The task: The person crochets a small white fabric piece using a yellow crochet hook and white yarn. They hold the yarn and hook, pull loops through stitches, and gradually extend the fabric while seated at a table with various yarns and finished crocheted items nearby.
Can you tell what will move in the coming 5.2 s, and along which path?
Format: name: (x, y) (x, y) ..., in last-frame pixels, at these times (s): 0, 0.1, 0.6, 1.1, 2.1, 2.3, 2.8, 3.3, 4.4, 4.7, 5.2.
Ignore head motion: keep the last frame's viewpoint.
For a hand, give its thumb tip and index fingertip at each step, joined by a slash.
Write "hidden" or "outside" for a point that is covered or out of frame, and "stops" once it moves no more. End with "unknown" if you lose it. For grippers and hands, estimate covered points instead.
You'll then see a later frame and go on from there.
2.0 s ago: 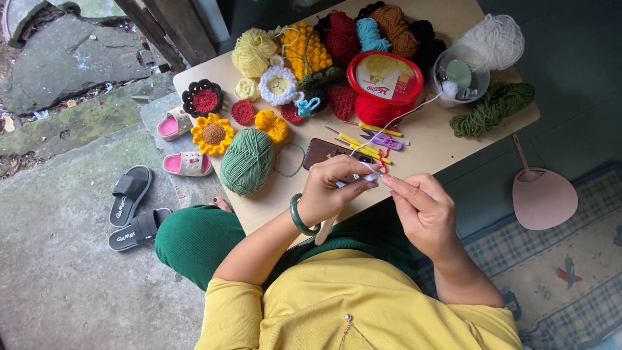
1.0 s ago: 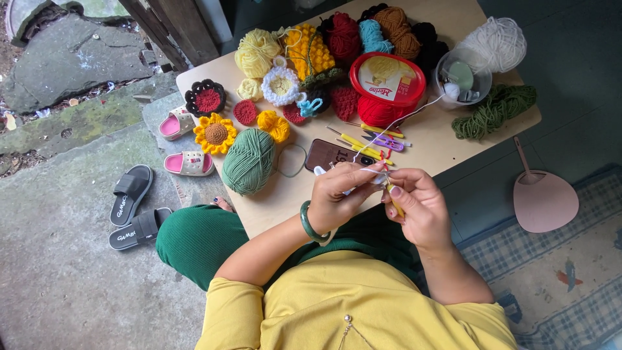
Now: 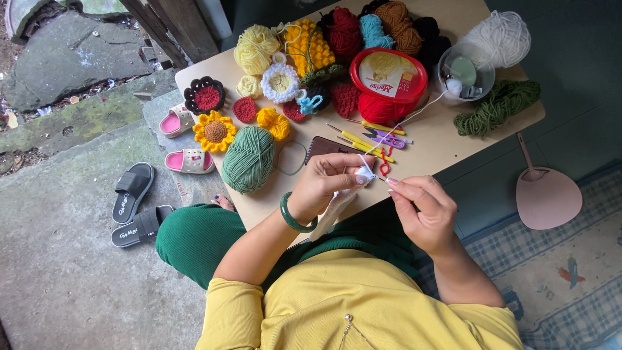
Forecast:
yellow crochet hook: (395, 184) (402, 192) (388, 184) (401, 191) (401, 196) (394, 195) (391, 191) (388, 190) (393, 193) (394, 193) (411, 195)
small white crochet piece with its yarn: (364, 175) (363, 175) (374, 181) (372, 182) (372, 189) (378, 190) (375, 186) (373, 184) (376, 189) (375, 188) (372, 179)
left hand: (371, 182)/(373, 156) (368, 180)/(372, 156) (370, 187)/(383, 171) (377, 192)/(380, 161) (373, 193)/(384, 169) (383, 201)/(390, 172) (379, 193)/(385, 168) (374, 189)/(378, 175) (376, 187)/(377, 186) (377, 188)/(378, 188) (371, 178)/(374, 179)
right hand: (391, 188)/(389, 182) (392, 191)/(389, 183) (389, 185)/(385, 176) (390, 187)/(393, 180) (405, 200)/(400, 190) (397, 197)/(388, 183) (403, 199)/(391, 188) (397, 198)/(386, 189) (401, 199)/(392, 193) (402, 199)/(391, 194) (406, 194)/(387, 189)

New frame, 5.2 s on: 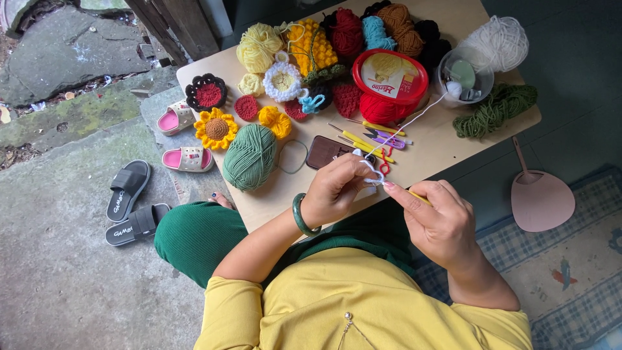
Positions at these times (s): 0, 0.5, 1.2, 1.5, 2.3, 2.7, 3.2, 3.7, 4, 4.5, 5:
yellow crochet hook: (412, 194) (391, 182) (386, 178) (386, 185) (388, 184) (392, 183) (389, 193) (392, 184) (397, 187) (399, 195) (394, 194)
left hand: (372, 178)/(375, 178) (368, 176)/(376, 177) (368, 175)/(373, 174) (368, 175)/(374, 169) (375, 189)/(370, 147) (371, 188)/(370, 147) (368, 186)/(382, 161) (374, 190)/(375, 152) (370, 189)/(374, 152) (363, 188)/(376, 163) (379, 199)/(385, 171)
right hand: (407, 194)/(388, 189) (401, 190)/(385, 180) (394, 188)/(381, 176) (391, 189)/(380, 178) (390, 185)/(390, 177) (393, 186)/(390, 184) (390, 196)/(387, 189) (392, 187)/(397, 184) (394, 189)/(399, 186) (398, 196)/(399, 192) (397, 197)/(388, 182)

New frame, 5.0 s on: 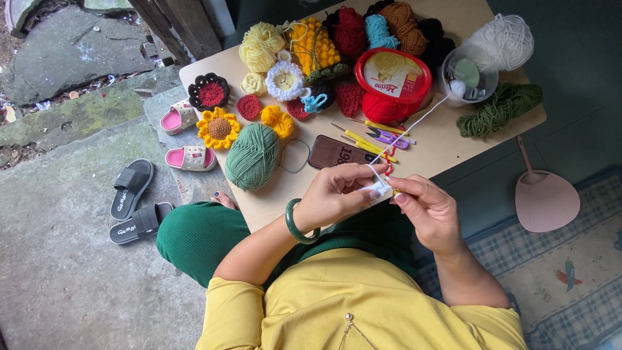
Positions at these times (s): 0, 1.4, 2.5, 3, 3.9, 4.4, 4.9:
yellow crochet hook: (397, 193) (389, 182) (390, 191) (385, 191) (393, 185) stops
small white crochet piece with its yarn: (376, 189) (374, 175) (370, 171) (373, 177) (370, 179) (372, 176) (374, 185)
left hand: (381, 198)/(387, 170) (373, 179)/(375, 175) (371, 181)/(374, 175) (373, 181)/(369, 154) (371, 181)/(373, 152) (372, 183)/(387, 169) (378, 191)/(381, 156)
right hand: (400, 197)/(390, 181) (397, 192)/(385, 182) (388, 196)/(384, 177) (388, 194)/(386, 175) (396, 194)/(391, 184) (391, 188)/(385, 176) (393, 188)/(394, 181)

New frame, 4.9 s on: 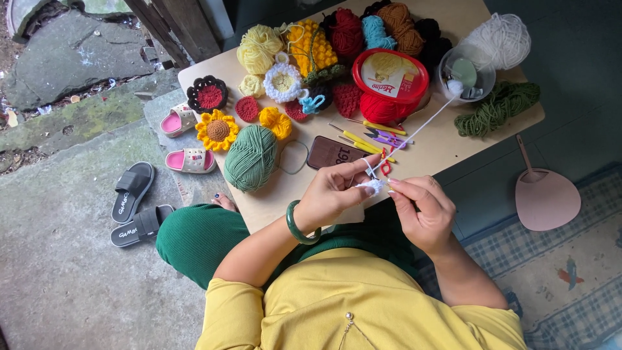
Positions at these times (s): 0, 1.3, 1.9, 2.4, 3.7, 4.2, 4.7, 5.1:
yellow crochet hook: (391, 184) (390, 194) (384, 183) (382, 180) (380, 185) (381, 183) (378, 187) (388, 190)
small white crochet piece with its yarn: (371, 186) (368, 188) (363, 182) (363, 174) (363, 180) (363, 182) (362, 181) (362, 175)
left hand: (375, 191)/(379, 157) (372, 196)/(376, 181) (369, 187)/(371, 177) (368, 184)/(371, 177) (368, 186)/(363, 152) (367, 185)/(371, 162) (360, 183)/(368, 167) (367, 188)/(384, 171)
right hand: (390, 188)/(391, 181) (394, 199)/(387, 187) (399, 194)/(381, 185) (388, 191)/(377, 180) (382, 188)/(376, 175) (394, 192)/(377, 183) (392, 199)/(377, 187) (392, 192)/(384, 177)

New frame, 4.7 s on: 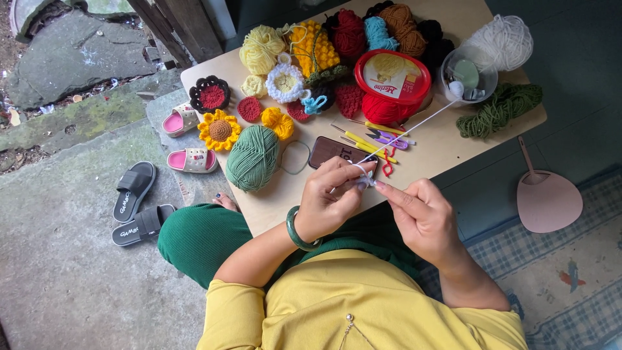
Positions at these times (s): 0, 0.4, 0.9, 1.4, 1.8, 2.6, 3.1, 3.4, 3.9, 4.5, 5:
yellow crochet hook: (380, 187) (390, 189) (391, 185) (404, 202) (382, 194) (379, 181) (383, 179) (381, 179) (390, 185) (380, 180) (392, 189)
small white crochet piece with its yarn: (364, 181) (365, 175) (370, 190) (366, 194) (360, 182) (351, 182) (368, 176) (368, 172) (369, 180) (355, 180) (364, 182)
left hand: (362, 183)/(371, 167) (369, 188)/(386, 171) (375, 196)/(377, 155) (368, 198)/(383, 169) (369, 192)/(372, 175) (366, 190)/(371, 150) (369, 183)/(375, 143) (368, 180)/(376, 143) (386, 186)/(383, 146) (371, 183)/(365, 148) (378, 191)/(372, 148)
right hand: (394, 198)/(379, 187) (394, 192)/(386, 177) (392, 191)/(391, 182) (399, 204)/(396, 197) (384, 198)/(375, 186) (382, 181)/(373, 170) (391, 189)/(382, 179) (399, 189)/(381, 180) (394, 187)/(378, 170) (392, 191)/(377, 178) (398, 190)/(383, 175)

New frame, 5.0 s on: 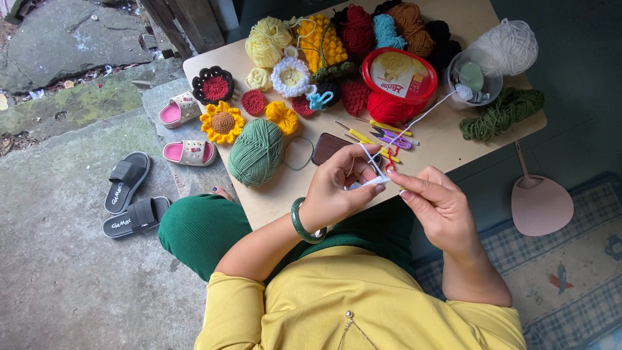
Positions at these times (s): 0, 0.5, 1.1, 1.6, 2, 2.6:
yellow crochet hook: (399, 190) (394, 186) (389, 184) stops
left hand: (386, 191)/(381, 148) (379, 183)/(377, 151) (374, 182)/(372, 153) (372, 179)/(375, 160) (371, 178)/(377, 159) (378, 181)/(374, 148)
right hand: (405, 191)/(391, 175) (402, 196)/(390, 180) (402, 195)/(386, 185) (397, 193)/(383, 179) (394, 192)/(382, 176) (389, 186)/(389, 173)

